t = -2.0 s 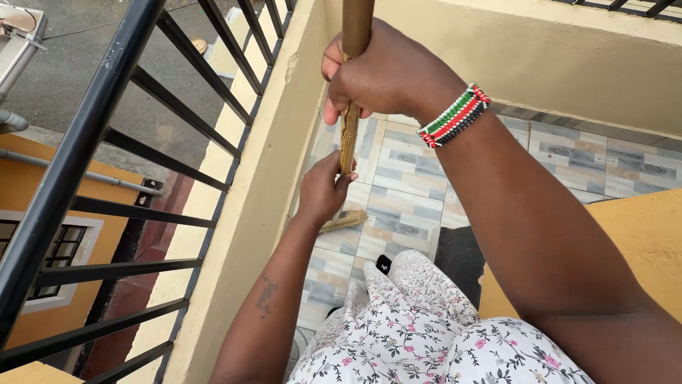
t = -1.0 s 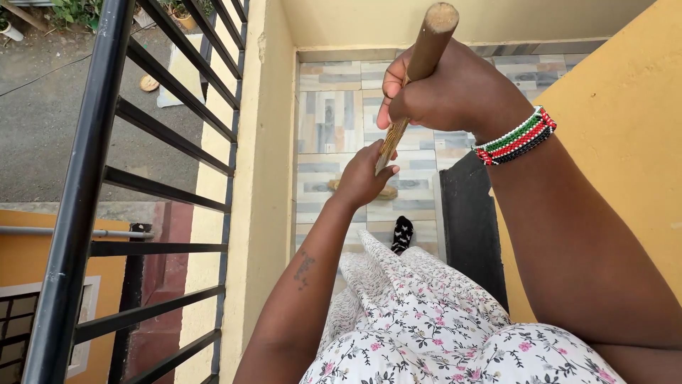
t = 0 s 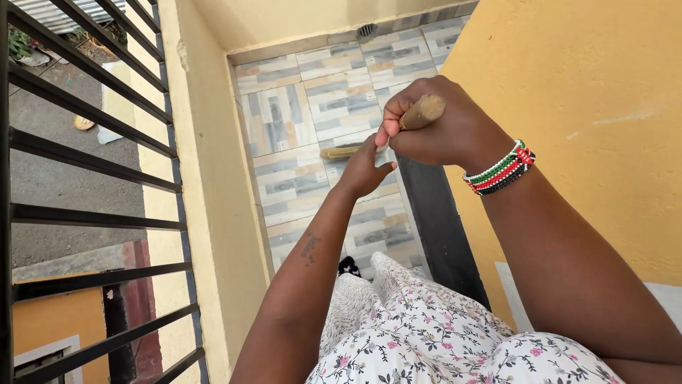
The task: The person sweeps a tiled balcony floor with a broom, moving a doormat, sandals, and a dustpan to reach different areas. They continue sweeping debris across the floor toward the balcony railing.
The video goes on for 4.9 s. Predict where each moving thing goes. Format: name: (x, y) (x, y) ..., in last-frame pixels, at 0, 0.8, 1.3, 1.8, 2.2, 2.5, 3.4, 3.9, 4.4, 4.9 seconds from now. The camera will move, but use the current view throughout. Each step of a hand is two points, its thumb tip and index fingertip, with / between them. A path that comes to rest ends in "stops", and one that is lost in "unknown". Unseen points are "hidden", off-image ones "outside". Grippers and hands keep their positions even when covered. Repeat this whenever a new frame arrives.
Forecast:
wooden-handled broom: (384, 141) (348, 157) (298, 178) (306, 192) (324, 148) (348, 149) (310, 187) (298, 215) (314, 197) (333, 176)
left hand: (397, 164)/(385, 132) (366, 159)/(359, 153) (315, 178)/(313, 167) (327, 187)/(315, 193) (334, 158)/(321, 138) (362, 169)/(348, 138) (323, 179)/(319, 163) (311, 213)/(307, 207) (329, 193)/(324, 186) (345, 174)/(336, 161)
right hand: (394, 139)/(394, 144) (340, 140)/(363, 133) (302, 185)/(292, 181) (281, 151)/(278, 147) (339, 156)/(330, 161) (354, 144)/(348, 147) (300, 183)/(307, 178) (259, 185)/(270, 174) (288, 178)/(290, 170) (336, 168)/(340, 163)

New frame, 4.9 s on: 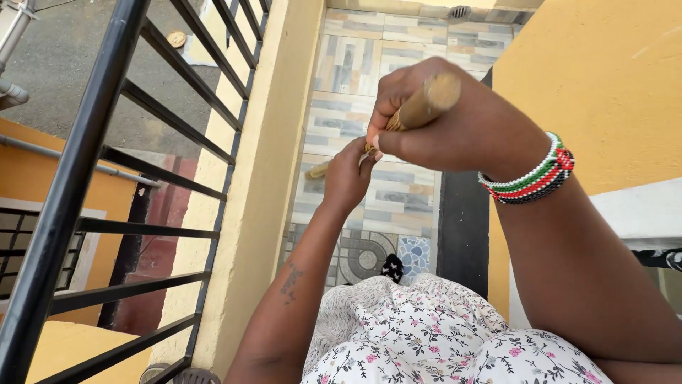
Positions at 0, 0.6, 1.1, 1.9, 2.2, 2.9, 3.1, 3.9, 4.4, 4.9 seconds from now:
wooden-handled broom: (370, 149) (438, 146) (391, 174) (336, 183) (343, 198) (380, 162) (403, 170) (385, 215) (350, 183) (357, 198)
left hand: (379, 153)/(374, 139) (437, 172)/(429, 144) (404, 179)/(393, 179) (352, 185)/(348, 178) (361, 200)/(354, 199) (387, 178)/(382, 150) (410, 187)/(406, 156) (395, 211)/(388, 206) (370, 181)/(372, 169) (369, 200)/(362, 186)
right hand: (382, 137)/(387, 134) (450, 149)/(445, 141) (400, 110)/(404, 115) (317, 156)/(331, 149) (327, 127)/(336, 128) (382, 179)/(388, 174) (404, 182)/(413, 176) (383, 152)/(397, 163) (339, 210)/(353, 202) (343, 166)/(358, 155)

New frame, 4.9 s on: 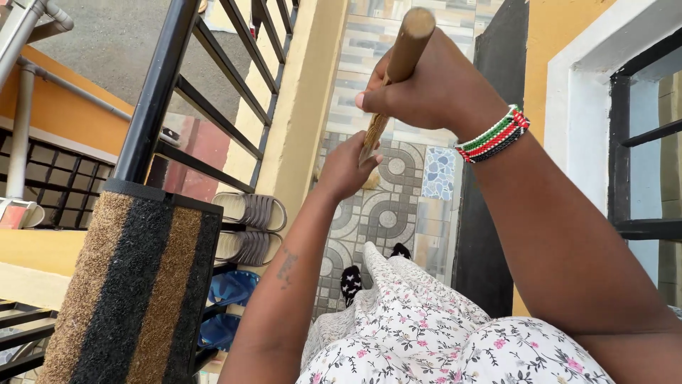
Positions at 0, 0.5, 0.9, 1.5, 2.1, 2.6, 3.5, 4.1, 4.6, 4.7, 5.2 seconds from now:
wooden-handled broom: (369, 146) (385, 172) (400, 177) (413, 206) (446, 237) (415, 296) (363, 262) (385, 296) (418, 299) (417, 319) outside
left hand: (380, 155)/(373, 141) (399, 174)/(387, 165) (411, 196)/(402, 159) (417, 204)/(416, 188) (449, 255)/(449, 227) (426, 285)/(411, 276) (375, 251)/(376, 233) (398, 274)/(382, 265) (431, 292)/(420, 256) (431, 306)/(421, 278) (421, 344)/(406, 329)
right hand: (360, 102)/(375, 92) (403, 98)/(434, 113) (395, 172)/(417, 183) (425, 206)/(442, 220) (447, 266)/(465, 268) (420, 264)/(464, 298) (354, 309)/(381, 299) (387, 299)/(422, 317) (415, 324)/(433, 328) (413, 328)/(448, 349) outside

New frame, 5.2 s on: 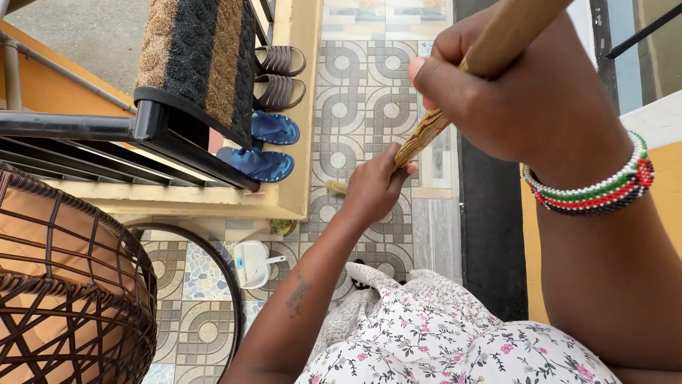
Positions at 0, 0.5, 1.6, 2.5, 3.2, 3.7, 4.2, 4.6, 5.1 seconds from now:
wooden-handled broom: (403, 158) (423, 158) (377, 216) (236, 162) (214, 125) (198, 98) (162, 7) outside (185, 22)
left hand: (413, 166)/(400, 161) (432, 178)/(424, 142) (392, 206)/(387, 205) (274, 155)/(266, 153) (250, 120)/(239, 129) (239, 100)/(227, 102) (210, 28)/(195, 35) (211, 20)/(192, 16) (225, 48)/(206, 36)
right hand: (418, 66)/(439, 100) (435, 171)/(455, 174) (331, 180)/(366, 190) (105, 77)/(164, 91) (90, 61)/(138, 70) (65, 36)/(102, 11) (99, 9)/outside outside (146, 16)/outside

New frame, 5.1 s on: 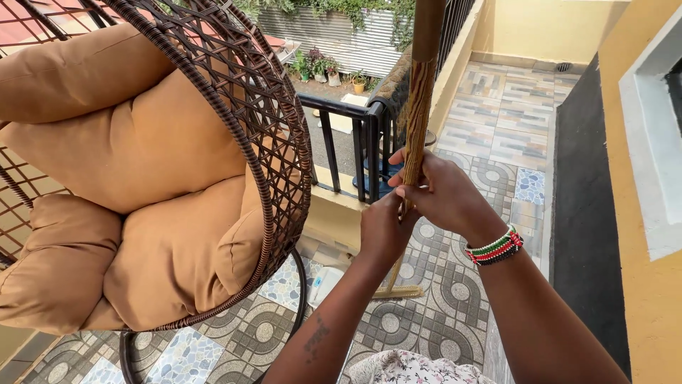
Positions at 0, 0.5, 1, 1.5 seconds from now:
wooden-handled broom: (409, 190) (458, 223) (510, 260) outside
left hand: (422, 206)/(409, 196) (469, 242)/(451, 232) (513, 286)/(493, 273) outside
right hand: (400, 187)/(398, 162) (452, 224)/(452, 196) (504, 265)/(508, 234) outside/(668, 371)

